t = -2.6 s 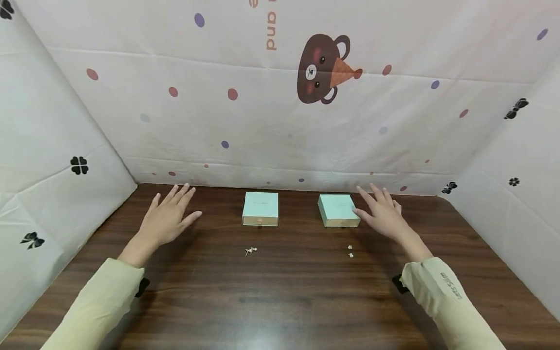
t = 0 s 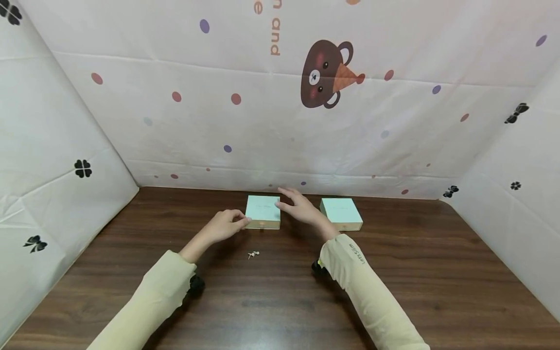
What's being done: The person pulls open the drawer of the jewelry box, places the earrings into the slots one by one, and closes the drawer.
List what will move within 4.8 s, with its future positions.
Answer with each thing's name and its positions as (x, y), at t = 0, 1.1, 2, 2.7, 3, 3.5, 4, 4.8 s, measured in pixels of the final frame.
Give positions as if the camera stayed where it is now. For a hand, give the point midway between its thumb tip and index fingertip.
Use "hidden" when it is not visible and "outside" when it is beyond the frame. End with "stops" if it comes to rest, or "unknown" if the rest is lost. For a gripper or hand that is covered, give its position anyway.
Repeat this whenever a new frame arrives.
left hand: (249, 223) (260, 230) (262, 232) (261, 235) (261, 237) (261, 242) (260, 245) (258, 253)
right hand: (279, 196) (275, 203) (273, 208) (273, 207) unknown

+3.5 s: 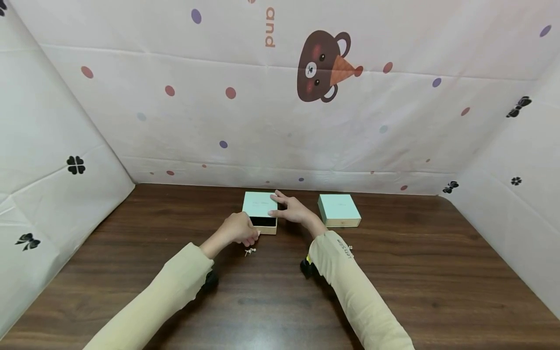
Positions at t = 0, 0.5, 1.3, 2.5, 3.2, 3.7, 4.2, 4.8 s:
small pale earring: (248, 252) (248, 252) (248, 252) hidden (248, 258) (250, 251) (255, 243) (255, 231)
left hand: (257, 240) (256, 242) (255, 250) (248, 261) (245, 262) (248, 256) (254, 246) (255, 233)

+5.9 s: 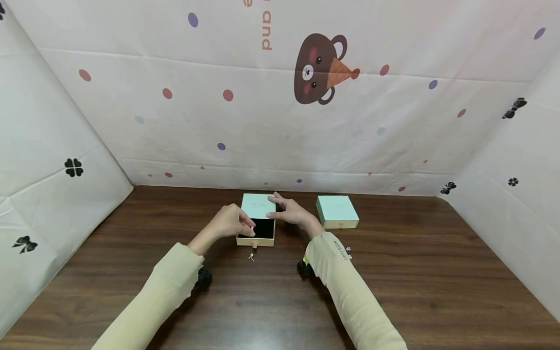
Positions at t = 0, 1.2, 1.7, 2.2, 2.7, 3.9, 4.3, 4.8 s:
left hand: (254, 233) (255, 233) (255, 233) (255, 234) (250, 227) (249, 236) (252, 243) (254, 250)

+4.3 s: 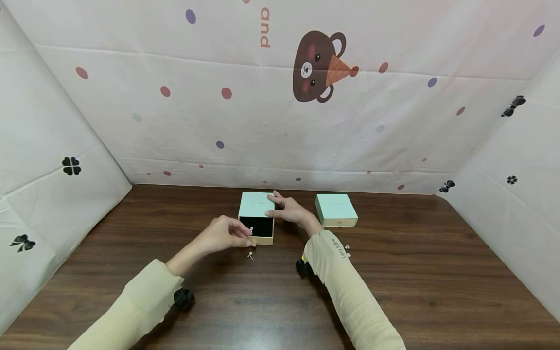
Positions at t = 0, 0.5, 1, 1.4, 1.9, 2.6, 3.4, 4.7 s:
small pale earring: (250, 255) (250, 255) (251, 256) (251, 255) (250, 256) (253, 260) (251, 252) (252, 237)
left hand: (251, 242) (253, 249) (252, 255) (252, 260) (253, 261) (253, 266) (253, 259) (254, 242)

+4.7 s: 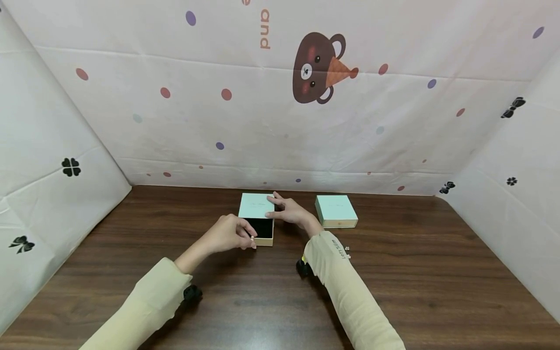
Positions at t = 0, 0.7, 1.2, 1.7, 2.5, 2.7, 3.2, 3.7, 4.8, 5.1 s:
small pale earring: (252, 238) (254, 231) (258, 228) stops
left hand: (254, 244) (257, 235) (258, 231) (261, 229) (262, 231) (262, 231) (262, 232) (262, 233) (246, 229) (241, 230)

